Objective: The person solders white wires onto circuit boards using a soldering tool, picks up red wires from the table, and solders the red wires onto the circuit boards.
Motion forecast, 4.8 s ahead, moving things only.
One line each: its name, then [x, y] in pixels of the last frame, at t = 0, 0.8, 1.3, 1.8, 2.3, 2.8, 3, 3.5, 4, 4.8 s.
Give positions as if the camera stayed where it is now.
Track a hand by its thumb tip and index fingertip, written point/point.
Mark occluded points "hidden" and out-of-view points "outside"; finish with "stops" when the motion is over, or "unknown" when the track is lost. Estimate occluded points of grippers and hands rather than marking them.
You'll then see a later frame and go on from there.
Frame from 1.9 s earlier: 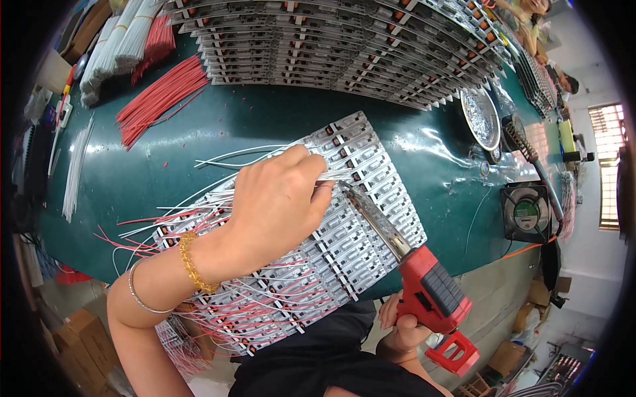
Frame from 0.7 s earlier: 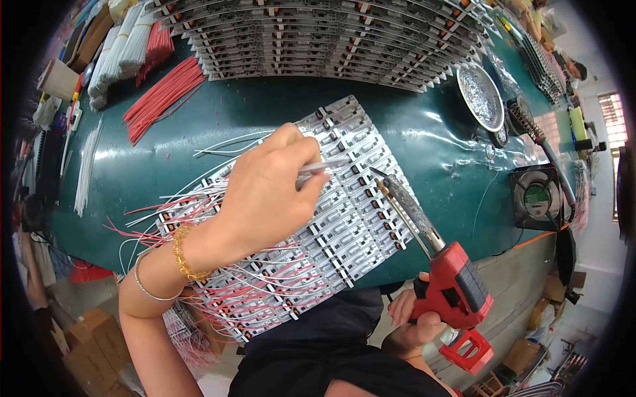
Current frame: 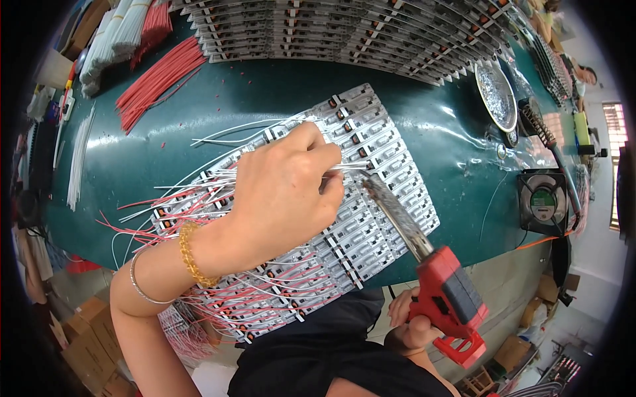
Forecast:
red soldering gun: [439, 270] [462, 282] [443, 283] [449, 286] [454, 287] [451, 291] [441, 287] [450, 291] [463, 294] [445, 295]
small bunch of white wires: [336, 168] [312, 117] [339, 177] [342, 179] [336, 168] [343, 189] [347, 192] [351, 196] [346, 194] [356, 204]
left hand: [330, 174]/[325, 174] [311, 137]/[306, 145] [336, 186]/[329, 176] [336, 187]/[330, 179] [340, 172]/[330, 167] [343, 196]/[334, 189] [343, 199]/[337, 192] [345, 199]/[343, 194] [351, 197]/[342, 193] [352, 209]/[346, 206]
right hand: [414, 328]/[413, 275] [442, 335]/[431, 276] [430, 341]/[418, 282] [429, 338]/[418, 284] [435, 341]/[425, 280] [434, 344]/[426, 286] [423, 343]/[415, 289] [421, 344]/[422, 291] [444, 343]/[433, 290] [422, 345]/[418, 297]

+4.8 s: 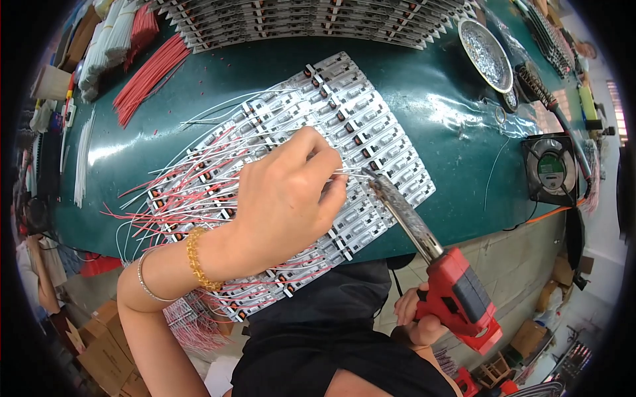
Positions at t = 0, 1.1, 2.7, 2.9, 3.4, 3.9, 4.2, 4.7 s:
red soldering gun: [448, 271] [464, 280] [451, 288] [447, 286] [458, 296] [443, 294] [448, 294] [457, 302]
small bunch of white wires: [339, 172] [358, 174] hidden [341, 190] [356, 199] [358, 200] [357, 199] [355, 215]
left hand: [336, 178]/[328, 174] [339, 182]/[341, 178] unknown
right hand: [424, 328]/[420, 275] [449, 335]/[436, 273] [427, 336]/[420, 285] [427, 336]/[423, 279] [432, 344]/[430, 289] [422, 320]/[406, 306] [437, 329]/[419, 300] [432, 348]/[431, 292]

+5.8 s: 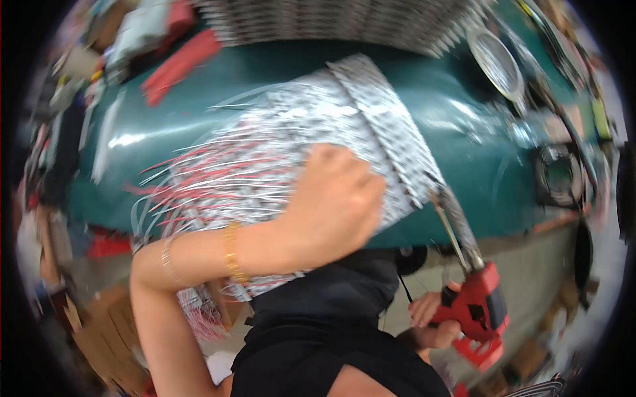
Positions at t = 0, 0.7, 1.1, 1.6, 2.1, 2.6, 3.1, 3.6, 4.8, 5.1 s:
red soldering gun: [480, 285] [486, 257] [486, 264] [476, 308] [447, 313] [446, 311] [451, 311] [486, 295] [507, 252] [509, 252]
single white wire: hidden [128, 103] [127, 100] [386, 218] [377, 222] [380, 224] [381, 221] hidden hidden hidden
small bunch of red wires: hidden hidden hidden hidden hidden hidden hidden hidden [207, 48] [192, 51]
left hand: [370, 203]/[366, 201] [126, 109]/[125, 108] [125, 102]/[123, 101] [381, 216]/[382, 214] [374, 220]/[374, 220] [376, 220]/[377, 216] [375, 216]/[376, 216] [363, 228]/[360, 222] [203, 51]/[203, 48] [211, 64]/[210, 64]
right hand: [454, 331]/[451, 274] [467, 279]/[459, 232] [468, 297]/[462, 257] [457, 348]/[451, 293] [430, 336]/[410, 328] [420, 338]/[408, 336] [426, 342]/[415, 321] [460, 336]/[465, 283] [473, 304]/[491, 245] [473, 298]/[493, 240]

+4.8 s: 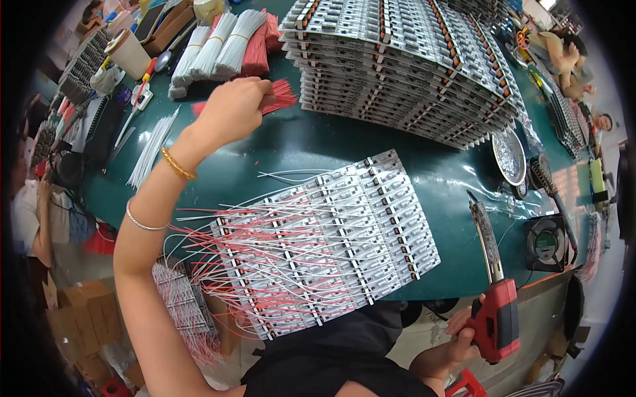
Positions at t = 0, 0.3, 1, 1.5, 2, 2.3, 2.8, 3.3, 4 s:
red soldering gun: [499, 299] [500, 299] [451, 252] [437, 239] [441, 248] [443, 251] [457, 269] [441, 260] [443, 263]
small bunch of red wires: [266, 98] [256, 99] [329, 161] [333, 166] [333, 167] [330, 161] [338, 173] [341, 174] [345, 176]
left hand: [263, 101]/[262, 97] [272, 117]/[270, 117] [345, 166]/[329, 162] [348, 172]/[331, 170] [347, 173]/[331, 171] [343, 164]/[334, 164] [352, 179]/[341, 175] stops
right hand: [472, 338]/[486, 295] [472, 333]/[488, 291] [436, 313]/[436, 265] [431, 290]/[418, 268] [424, 300]/[422, 267] [427, 304]/[422, 267] [440, 319]/[431, 277] [427, 310]/[420, 276] [422, 314]/[423, 280]

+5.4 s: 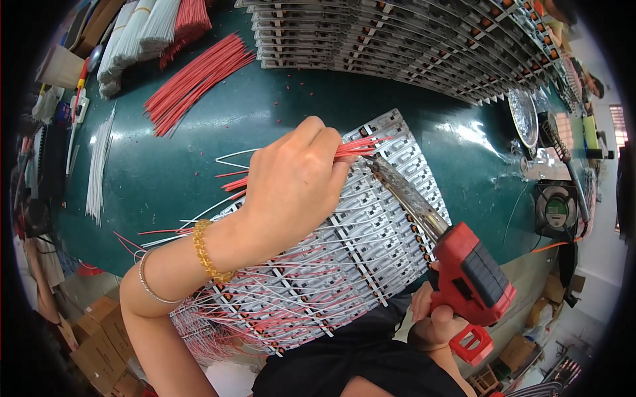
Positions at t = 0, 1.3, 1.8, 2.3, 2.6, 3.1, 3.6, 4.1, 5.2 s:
red soldering gun: [457, 248] [465, 259] [473, 264] [472, 265] [473, 275] [469, 277] [471, 280] [475, 274] [462, 279]
small bunch of red wires: [336, 153] [342, 172] [349, 174] [336, 167] [341, 181] [350, 184] [356, 185] [357, 179] [352, 198]
left hand: [343, 159]/[328, 157] [344, 178]/[337, 170] [344, 176]/[340, 170] [343, 172]/[339, 166] [344, 182]/[344, 177] [349, 189]/[346, 182] [350, 192]/[348, 181] [347, 186]/[350, 178] [358, 199]/[351, 193]
right hand: [444, 310]/[433, 261] [458, 326]/[440, 271] [452, 326]/[443, 274] [465, 329]/[444, 268] [462, 336]/[446, 271] [454, 337]/[440, 281] [440, 338]/[438, 291] [459, 335]/[445, 276] [448, 340]/[432, 289]

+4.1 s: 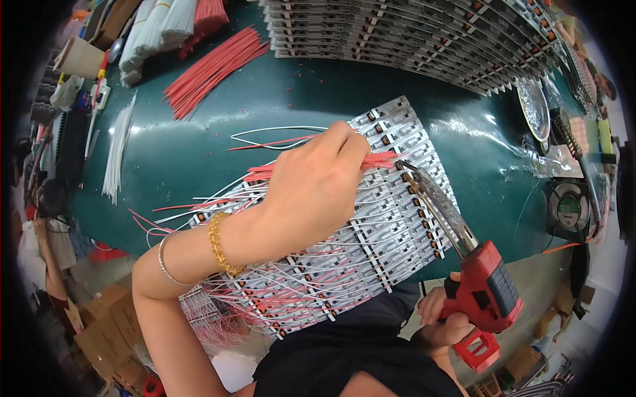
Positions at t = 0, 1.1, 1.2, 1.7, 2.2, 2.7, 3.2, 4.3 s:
red soldering gun: [481, 265] [468, 271] [469, 271] [470, 277] [482, 282] [465, 283] [466, 286] [483, 293]
small bunch of red wires: [364, 162] [359, 179] [357, 179] [365, 179] [352, 175] [365, 193] [363, 193] [358, 186]
left hand: [354, 168]/[356, 160] [364, 181]/[357, 175] [365, 180]/[357, 175] [368, 180]/[359, 178] [369, 181]/[363, 175] [370, 192]/[363, 190] [369, 193]/[365, 190] [366, 195]/[368, 187]
right hand: [462, 327]/[452, 267] [451, 333]/[438, 280] [451, 333]/[440, 280] [451, 336]/[442, 288] [458, 341]/[451, 279] [443, 345]/[436, 292] [441, 343]/[440, 287] [465, 343]/[457, 289]

